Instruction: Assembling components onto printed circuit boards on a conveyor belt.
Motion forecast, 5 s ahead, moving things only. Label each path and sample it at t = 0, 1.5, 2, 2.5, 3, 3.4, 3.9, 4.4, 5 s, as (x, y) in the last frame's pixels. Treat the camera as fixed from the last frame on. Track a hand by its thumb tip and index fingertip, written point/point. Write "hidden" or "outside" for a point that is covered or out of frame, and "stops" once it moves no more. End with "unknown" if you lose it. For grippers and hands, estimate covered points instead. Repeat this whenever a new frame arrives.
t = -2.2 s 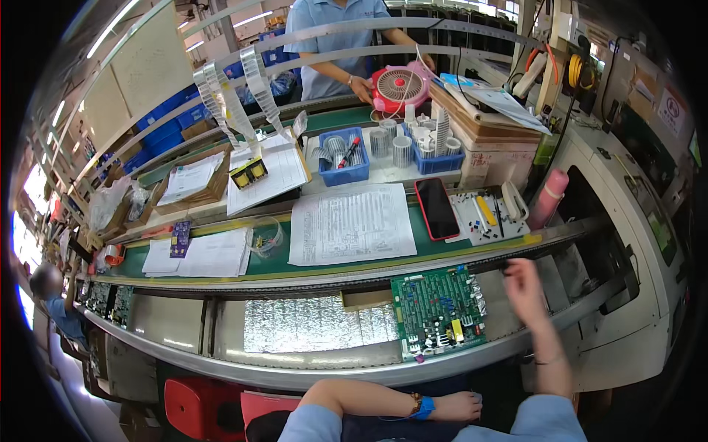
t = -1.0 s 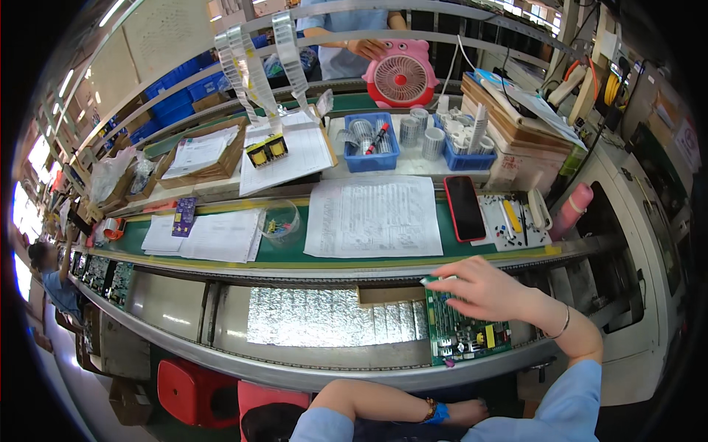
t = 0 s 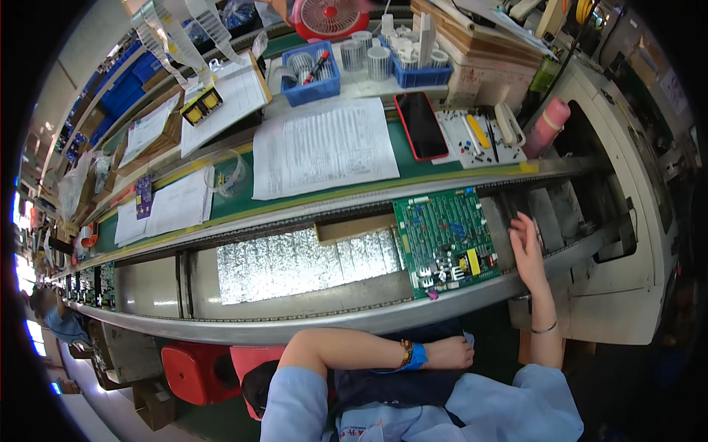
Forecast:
green circuit board with yellow transformer: (446, 241) (380, 253) (385, 257) (385, 257) (385, 257) (394, 256) (398, 254) (401, 253) (406, 251)
right hand: (512, 235)/(517, 215) (433, 263)/(438, 229) (447, 258)/(453, 227) (457, 263)/(460, 233) (449, 267)/(448, 238) (458, 275)/(451, 253) (446, 267)/(437, 243) (444, 262)/(439, 237) (453, 261)/(449, 235)

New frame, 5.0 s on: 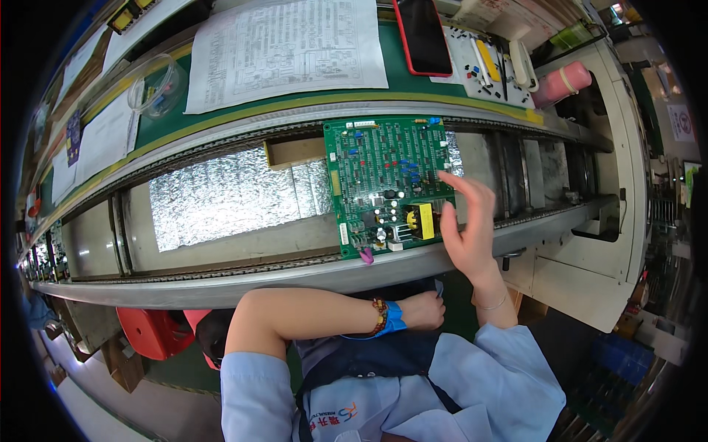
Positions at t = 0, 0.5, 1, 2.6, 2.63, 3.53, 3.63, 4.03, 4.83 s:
green circuit board with yellow transformer: (389, 183) (400, 184) (400, 184) (376, 185) (374, 186) (379, 189) (380, 190) (385, 188) (397, 188)
left hand: (431, 321)/(428, 316) (446, 332)/(449, 327) (452, 335)/(460, 328) (446, 338)/(444, 334) (447, 338)/(444, 334) (438, 331)/(438, 324) (437, 331)/(437, 325) (435, 332)/(436, 325) (431, 329)/(432, 321)
right hand: (448, 206)/(452, 174) (422, 318)/(424, 308) (431, 317)/(431, 292) (466, 207)/(477, 163) (462, 207)/(474, 164) (390, 148)/(369, 119) (391, 151)/(369, 119) (397, 152)/(380, 119) (403, 150)/(388, 116)

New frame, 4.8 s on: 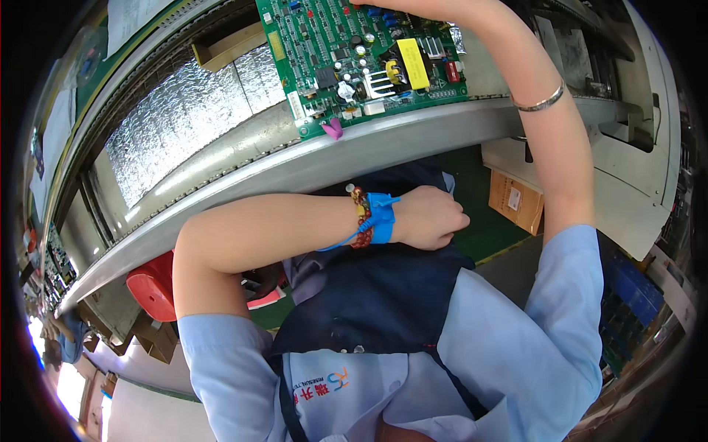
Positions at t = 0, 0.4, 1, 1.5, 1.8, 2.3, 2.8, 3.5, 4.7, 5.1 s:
green circuit board with yellow transformer: (360, 44) (383, 40) stops
small red LED: (347, 10) (347, 10) (351, 6) (370, 6) (376, 5) (384, 4) (457, 42) (445, 86) (422, 1) (280, 28)
left hand: (443, 236)/(444, 226) (436, 200)/(438, 195) (433, 183)/(433, 180) (432, 182)/(433, 179) (432, 182)/(433, 179) (433, 182)/(433, 179) (466, 173)/(470, 157) (458, 104)/(453, 101) (414, 126)/(420, 112) (392, 125)/(396, 113)
right hand: outside outside outside outside outside outside (477, 34)/outside (488, 81)/(428, 9) outside (524, 3)/outside

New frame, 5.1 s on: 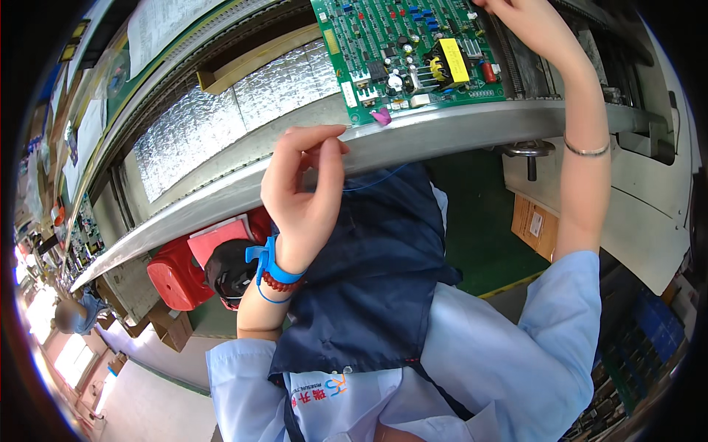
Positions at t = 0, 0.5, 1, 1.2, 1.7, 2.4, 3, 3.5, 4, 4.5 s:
green circuit board with yellow transformer: (405, 46) (405, 44) (304, 63) (266, 79) (243, 90) (242, 97) (253, 94) (253, 94) (253, 94) (285, 70)
small red LED: (394, 15) (394, 15) (394, 15) (394, 15) (394, 15) (394, 15) (259, 56) (260, 52) (262, 47) (265, 41)
left hand: (337, 141)/(339, 129) (375, 140)/(362, 131) (284, 171)/(265, 164) (254, 176)/(238, 170) (228, 173)/(221, 172) (239, 174)/(219, 167) (224, 183)/(211, 179) (223, 185)/(211, 180) (223, 186)/(211, 179) (185, 142)/(179, 127)
right hand: outside (507, 49)/(491, 18) (417, 57)/(401, 21) (376, 67)/(356, 29) (351, 68)/(328, 34) (244, 42)/(216, 27) (250, 40)/(227, 27) (234, 48)/(216, 34) (243, 39)/(226, 25) outside

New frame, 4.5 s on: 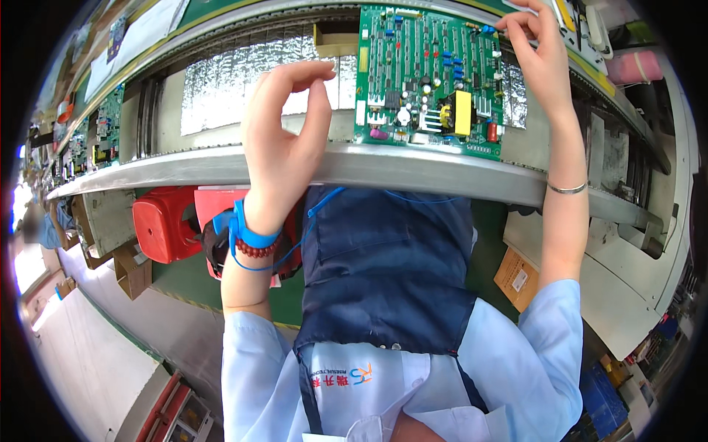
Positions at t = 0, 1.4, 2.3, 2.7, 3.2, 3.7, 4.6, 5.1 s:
green circuit board with yellow transformer: (429, 80) (449, 86) (450, 88) (452, 81) (452, 81) (452, 81) (480, 93) (540, 112)
left hand: (317, 87)/(325, 69) (393, 27)/(412, 10) (350, 5)/outside (352, 1)/outside outside outside outside (323, 2)/outside
right hand: (510, 23)/(509, 4) (515, 39)/(518, 21) (525, 44)/(525, 25) (514, 73)/(518, 42) (497, 69)/(490, 32) (497, 70)/(486, 33) (331, 147)/(344, 103) (410, 132)/(431, 100)

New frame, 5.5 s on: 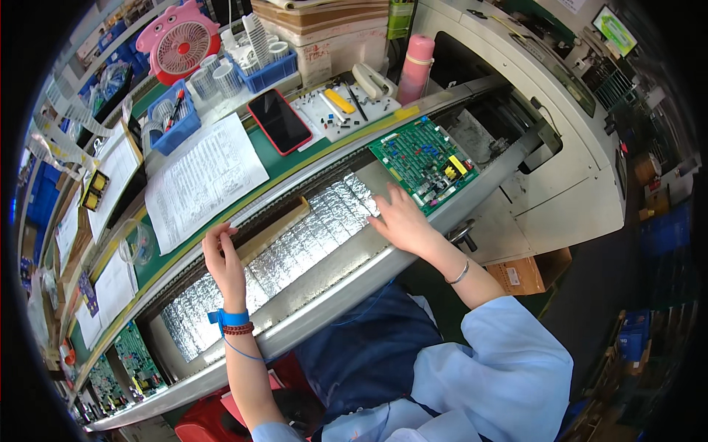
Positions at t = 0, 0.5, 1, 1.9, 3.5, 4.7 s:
green circuit board with yellow transformer: (423, 162) (455, 145) (467, 137) (482, 127) (509, 125) hidden
green circuit board with yellow transformer: (139, 360) (139, 360) (139, 360) (139, 360) (139, 370) (198, 319)
right hand: (370, 220)/(378, 200) (410, 186)/(419, 167) (427, 171)/(434, 151) (452, 159)/(458, 142) (349, 161)/(333, 148) (310, 236)/(297, 234)

